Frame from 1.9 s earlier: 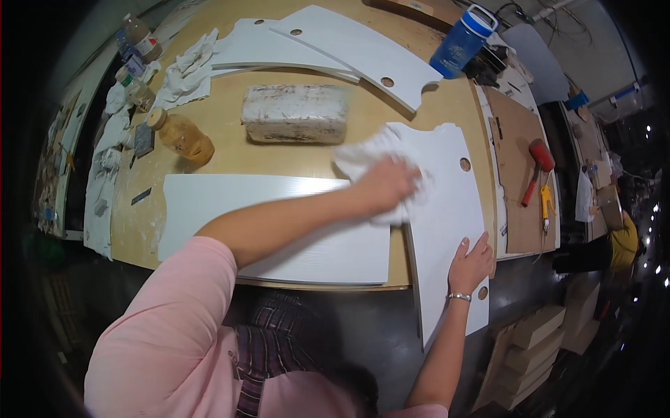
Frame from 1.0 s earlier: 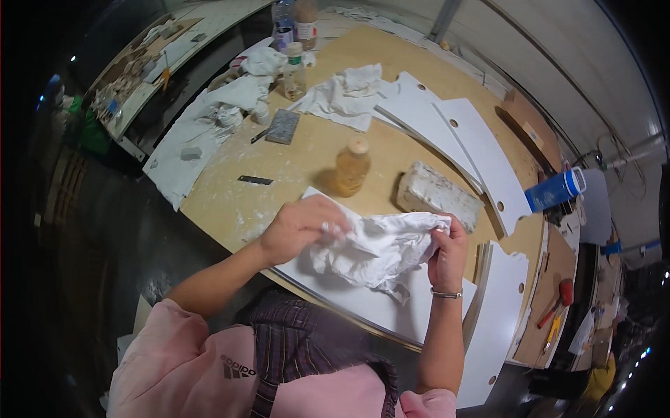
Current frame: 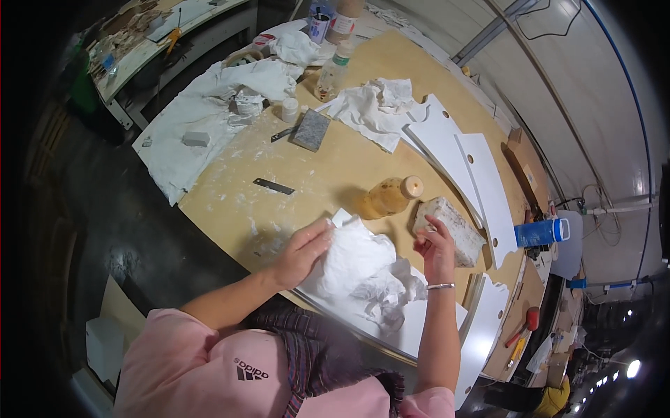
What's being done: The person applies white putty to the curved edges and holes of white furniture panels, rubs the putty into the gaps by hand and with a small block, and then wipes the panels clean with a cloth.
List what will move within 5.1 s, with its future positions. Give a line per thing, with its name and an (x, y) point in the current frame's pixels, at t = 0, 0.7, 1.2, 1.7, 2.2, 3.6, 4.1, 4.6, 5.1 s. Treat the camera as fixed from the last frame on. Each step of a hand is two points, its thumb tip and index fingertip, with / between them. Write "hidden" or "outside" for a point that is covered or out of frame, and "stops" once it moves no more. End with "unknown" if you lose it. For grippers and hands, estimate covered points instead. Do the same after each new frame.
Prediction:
white wiping cloth: (358, 272) (349, 255) (347, 258) (335, 245) (373, 271) (463, 310) (459, 308) (460, 338) (470, 324)
bottle of amber liquid: (389, 196) (387, 215) (393, 215) (398, 176) (389, 167) stops
left hand: (333, 248)/(339, 243) (331, 209)/(340, 195) (334, 214)/(344, 201) (317, 213)/(329, 199) (348, 272)/(361, 258) (463, 333)/(466, 330) (450, 333)/(451, 329) (455, 373)/(462, 373) (470, 361)/(480, 358)
right hand: (424, 230)/(427, 217) (404, 230)/(408, 200) (428, 227)/(422, 207) (391, 198)/(403, 173) (409, 221)/(431, 201) (475, 364)/(475, 367) (470, 376)/(464, 379) (459, 384)/(455, 385) (461, 381)/(453, 385)

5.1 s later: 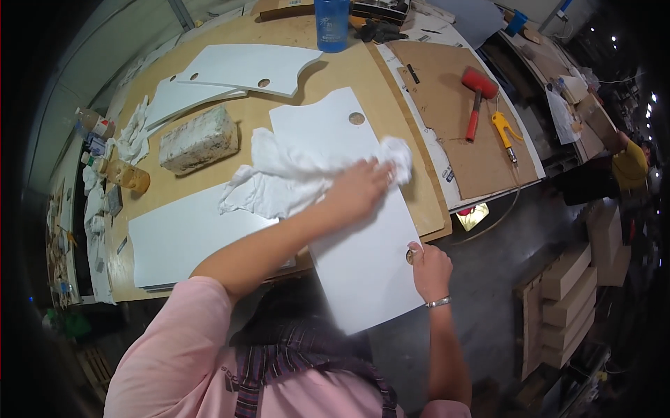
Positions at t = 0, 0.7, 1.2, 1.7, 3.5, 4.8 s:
white wiping cloth: (295, 178) (271, 175) (313, 229) (295, 206) (158, 281) (210, 238)
left hand: (378, 212)/(393, 195) (356, 171)/(358, 162) (366, 315)/(379, 307) (335, 249)/(341, 241) (156, 257)/(150, 242) (257, 217)/(258, 191)
right hand: (414, 243)/(419, 255) (418, 242)/(423, 256) (425, 238)/(425, 251) (422, 234)/(423, 249) (281, 220)/(303, 199) (284, 222)/(290, 226)

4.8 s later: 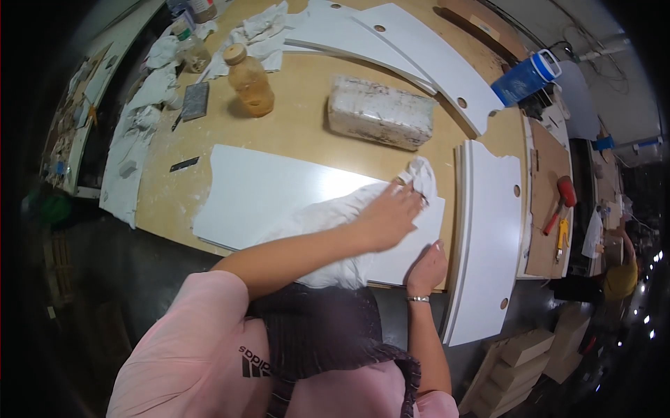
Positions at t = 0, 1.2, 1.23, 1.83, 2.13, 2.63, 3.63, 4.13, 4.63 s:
white wiping cloth: (340, 219) (205, 238) (209, 208) (268, 229) (226, 256) (242, 265) (268, 152) stops
white panel with curved end, no holes: (309, 209) (309, 209) (309, 209) (304, 218) (303, 217) (296, 225) (307, 244) (260, 235) (241, 230)
left hand: (417, 230)/(426, 206) (228, 240)/(231, 225) (205, 236)/(207, 223) (270, 264)/(276, 254) (213, 247)/(211, 243) (218, 253)/(219, 244) (180, 179)/(184, 173) (127, 169)/(127, 163) (132, 177)/(131, 167)
right hand: (437, 245)/(431, 246) (422, 238)/(437, 217) (422, 237)/(438, 216) (363, 229)/(379, 199) (365, 229)/(380, 200) (346, 188)/(360, 193) (364, 259)/(365, 256) (303, 240)/(319, 238) (295, 214)/(307, 246)

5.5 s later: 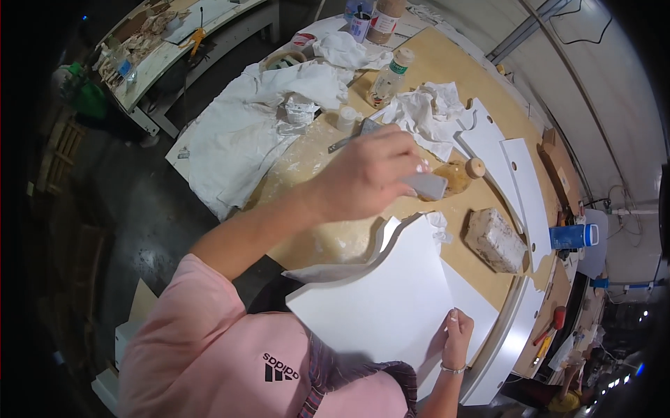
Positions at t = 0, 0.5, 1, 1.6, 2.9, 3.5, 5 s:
white panel with curved end, no holes: (382, 303) (389, 305) (383, 303) (398, 304) (397, 308) (406, 302) hidden
small gray block: (425, 186) (448, 230) (403, 240) (330, 280) (416, 269) (365, 235) (347, 206)
left hand: (403, 216)/(422, 197) (432, 220)/(453, 204) (377, 245)/(402, 232) (322, 271)/(346, 268) (394, 262)/(418, 242) (352, 245)/(359, 223) (326, 213)/(345, 192)

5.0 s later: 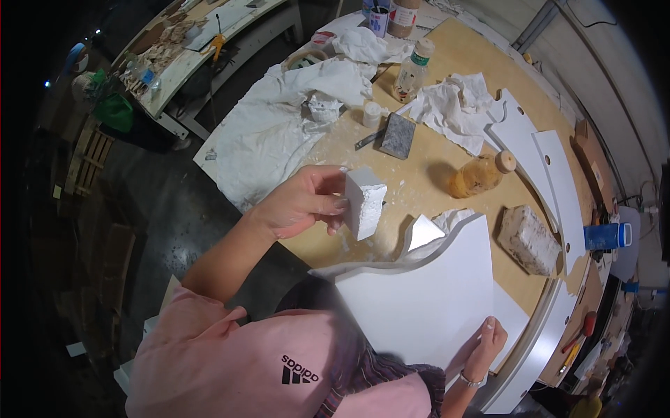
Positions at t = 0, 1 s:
small gray block: (364, 203) (374, 276)
left hand: (343, 211)/(364, 188) (365, 266)/(401, 263)

